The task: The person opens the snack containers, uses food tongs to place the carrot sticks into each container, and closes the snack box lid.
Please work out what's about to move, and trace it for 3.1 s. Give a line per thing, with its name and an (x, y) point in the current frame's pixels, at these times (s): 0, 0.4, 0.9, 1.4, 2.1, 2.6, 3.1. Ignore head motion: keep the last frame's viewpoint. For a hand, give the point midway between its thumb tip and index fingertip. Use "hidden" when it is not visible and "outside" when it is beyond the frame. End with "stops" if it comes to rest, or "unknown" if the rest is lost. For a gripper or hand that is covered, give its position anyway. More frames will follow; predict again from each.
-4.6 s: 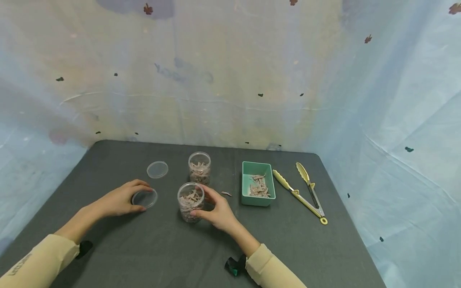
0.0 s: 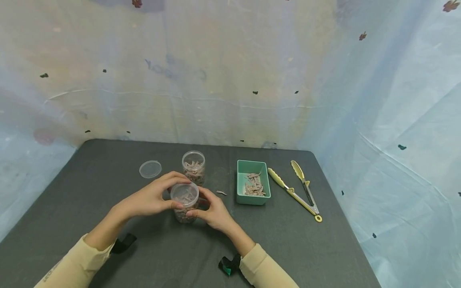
clear round plastic lid: (151, 169) (151, 169) (151, 169) (151, 169) (149, 168) (154, 163) (176, 152)
left hand: (184, 196) (182, 195) (163, 168) (152, 165) (151, 170) (156, 164) (177, 152)
right hand: (186, 200) (186, 199) (202, 175) (200, 163) (194, 164) stops

